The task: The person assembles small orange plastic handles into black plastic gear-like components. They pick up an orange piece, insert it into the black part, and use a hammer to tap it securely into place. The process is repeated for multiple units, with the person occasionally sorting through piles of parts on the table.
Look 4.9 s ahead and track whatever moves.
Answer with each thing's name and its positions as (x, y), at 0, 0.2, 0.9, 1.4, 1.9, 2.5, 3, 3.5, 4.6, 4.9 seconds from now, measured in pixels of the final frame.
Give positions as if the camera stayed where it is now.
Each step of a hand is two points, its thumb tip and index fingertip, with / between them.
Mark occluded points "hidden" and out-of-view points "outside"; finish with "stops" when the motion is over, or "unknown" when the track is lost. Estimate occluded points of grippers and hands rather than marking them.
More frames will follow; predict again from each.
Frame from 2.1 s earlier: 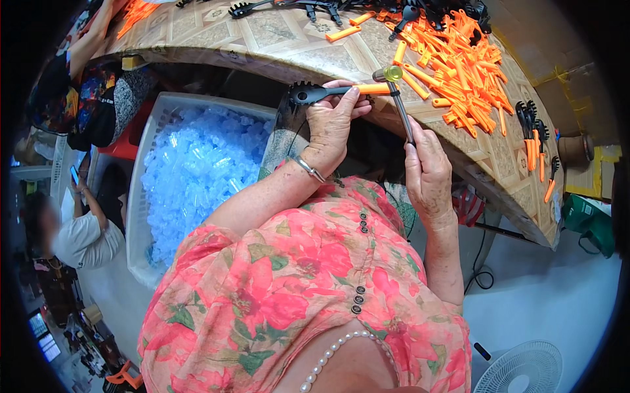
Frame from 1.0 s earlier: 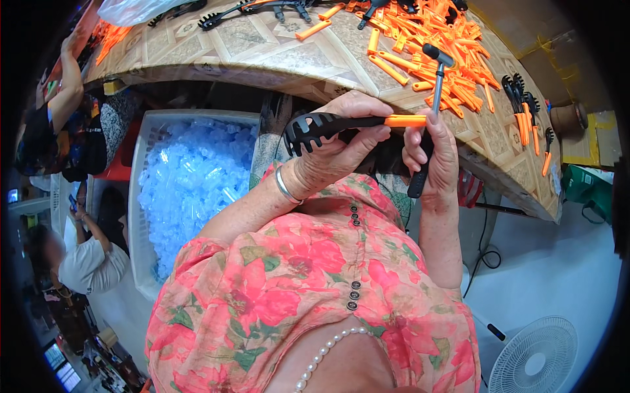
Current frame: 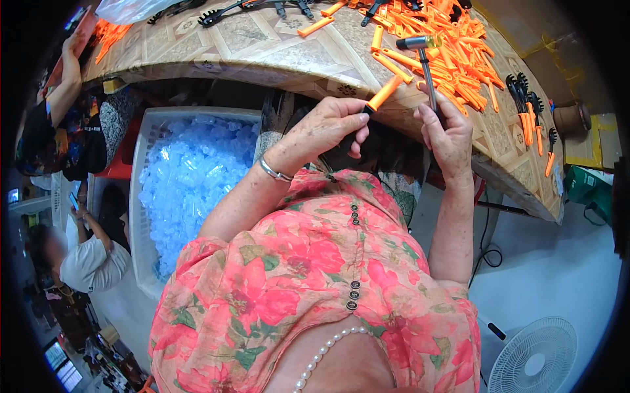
small hammer with black grip: (431, 96) (413, 113) (399, 113) (394, 111) (400, 105) (502, 125) (491, 123) stops
black pasta spoon with orange handle: (366, 110) (353, 102) (349, 96) (349, 96) (351, 93) (379, 117) (452, 130) (517, 91) stops
left hand: (370, 118)/(380, 119) (357, 102)/(365, 110) (354, 90)/(363, 101) (356, 89)/(364, 102) (357, 89)/(364, 102) (380, 120)/(386, 130) (445, 112)/(444, 123) (423, 113)/(425, 122) (370, 91)/(377, 87) (369, 91)/(374, 82)
right hand: (422, 108)/(420, 88) (412, 130)/(412, 104) (403, 132)/(404, 101) (404, 130)/(400, 98) (403, 126)/(401, 93) (494, 133)/(502, 112) (481, 135)/(477, 120) (468, 111)/(478, 102) (440, 95)/(445, 86) (423, 66)/(428, 61)

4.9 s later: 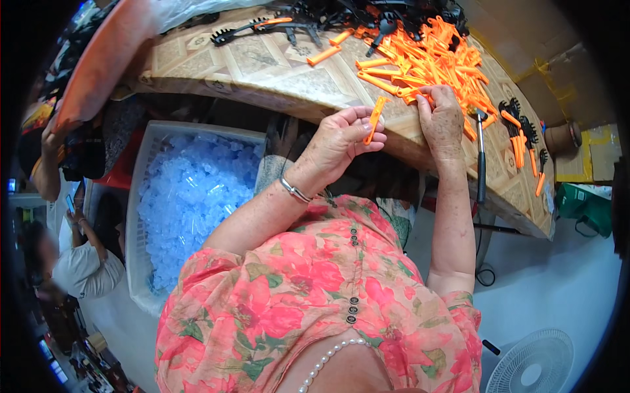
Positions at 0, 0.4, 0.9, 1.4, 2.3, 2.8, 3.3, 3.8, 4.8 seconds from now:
black pasta spoon head: hidden (305, 29) (299, 31) (292, 36) (390, 114) (402, 130) (375, 109) (341, 95) (333, 100)
flat orange handle half: (375, 120) (366, 103) (398, 115) (402, 114) (416, 104) (431, 110) (418, 108) (385, 119) (375, 122)
left hand: (372, 122)/(375, 113) (366, 107)/(368, 102) (295, 39)/(286, 32) (294, 42)/(296, 39) (373, 137)/(382, 132) (385, 134)/(407, 147) (374, 126)/(391, 125) (362, 115)/(372, 106) (356, 109)/(366, 110)
right hand: (420, 96)/(425, 91) (370, 101)/(369, 98) (405, 106)/(396, 103) (409, 106)/(400, 103) (416, 107)/(412, 99) (432, 112)/(425, 104) (417, 117)/(416, 107) (395, 132)/(395, 118) (387, 137)/(382, 121)

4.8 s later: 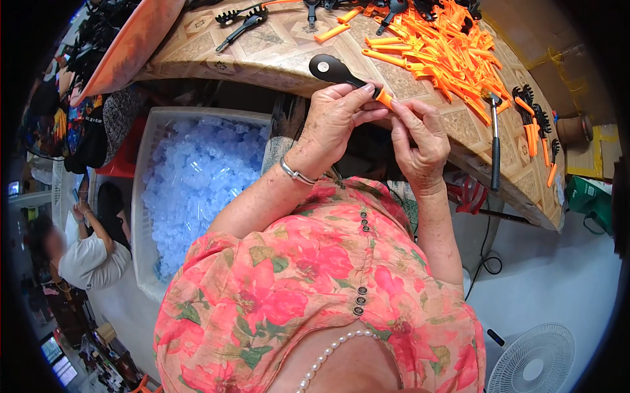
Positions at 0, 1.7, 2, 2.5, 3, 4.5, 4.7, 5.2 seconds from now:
black pasta spoon head: (345, 77) (341, 90) (332, 84) (338, 72) (338, 73) (340, 77) stops
flat orange handle half: (388, 101) (388, 114) (396, 111) (395, 97) (396, 99) (396, 103) stops
left hand: (368, 87)/(378, 88) (372, 106)/(377, 93) (361, 96)/(366, 85) (365, 85)/(369, 75) (369, 87)/(372, 77) (368, 91)/(372, 81) stops
right hand: (400, 117)/(396, 100) (393, 119)/(398, 109) (390, 111)/(400, 95) (463, 70)/(469, 66) (452, 60)/(449, 68) (466, 43)/(470, 43) (474, 46)/(468, 44) (492, 47)/(477, 48)

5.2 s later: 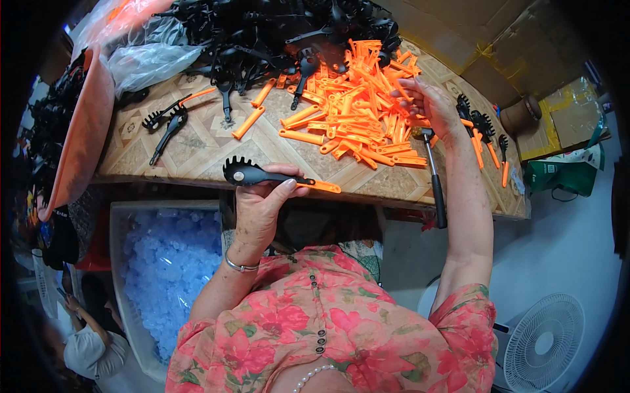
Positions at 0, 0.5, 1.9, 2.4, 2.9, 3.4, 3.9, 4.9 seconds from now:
right hand: (417, 76)/(402, 81) (417, 63)/(422, 63) (348, 85)/(354, 71) (333, 84)/(348, 57) (329, 65)/(344, 54) (380, 29)/(381, 17) (333, 102)/(339, 81) (412, 84)/(402, 77)

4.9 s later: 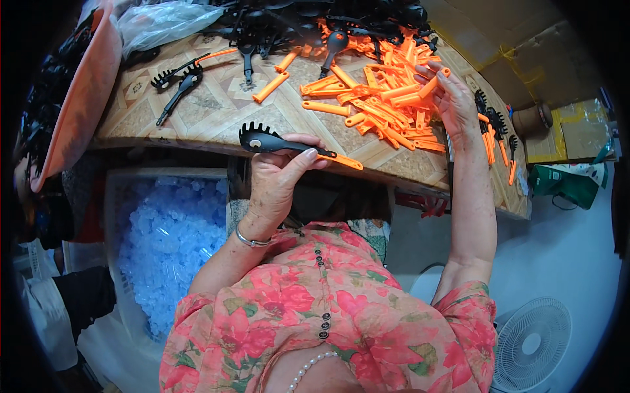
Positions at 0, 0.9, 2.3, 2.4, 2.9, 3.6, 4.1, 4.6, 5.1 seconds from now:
black pasta spoon head: (281, 144) (287, 162) (316, 175) (315, 174) (317, 182) (313, 203) (313, 230) (308, 197) (315, 191)
flat orange handle half: (345, 161) (346, 179) hidden hidden hidden hidden hidden hidden hidden
rounded orange handle half: (433, 84) (357, 178) (365, 199) (365, 199) (361, 208) (367, 218) (353, 202) (336, 156) (341, 151)
left hand: (314, 152)/(317, 141) (322, 170)/(325, 157) (350, 197)/(352, 182) (350, 198)/(352, 183) (353, 209)/(352, 198) (351, 224)/(355, 210) (338, 209)/(353, 209) (325, 174)/(335, 173) (328, 170)/(339, 167)
right hand: (438, 72)/(428, 63) (359, 185)/(360, 167) (368, 206)/(369, 187) (366, 206)/(367, 187) (357, 209)/(357, 200) (357, 221)/(366, 213) (365, 206)/(358, 195) (342, 170)/(338, 157) (360, 163)/(348, 148)

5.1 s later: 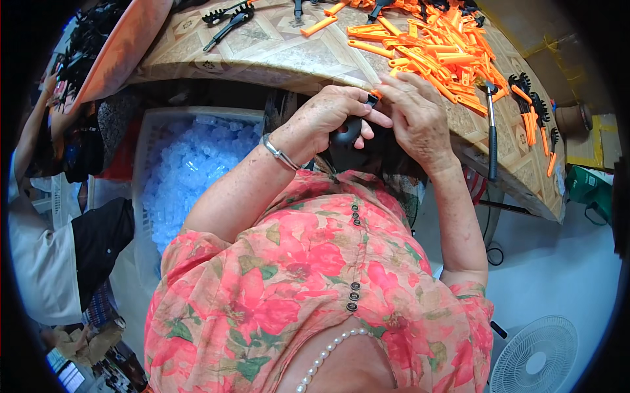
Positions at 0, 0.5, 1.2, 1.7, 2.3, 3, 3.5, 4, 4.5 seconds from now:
small hammer with black grip: (492, 129) (492, 129) (492, 129) (492, 129) (494, 124) (433, 127) (417, 115) (415, 107) (420, 98)
black pasta spoon head: (351, 126) (354, 122) (342, 123) (333, 127) (340, 126) (344, 124) (343, 124) stops
rounded orange handle half: (382, 88) (385, 82) (371, 95) (363, 95) (374, 80) stops
left hand: (367, 105)/(379, 106) (368, 104)/(375, 106) (362, 106)/(373, 106) (361, 99)/(367, 111) (362, 93)/(365, 109) stops
right hand: (400, 104)/(389, 84) (474, 125)/(482, 109) (376, 103)/(369, 91) (367, 103)/(361, 94) (474, 118)/(487, 99) (433, 146)/(436, 112) (418, 136)/(414, 100) (418, 124)/(413, 90) (419, 116)/(417, 82)

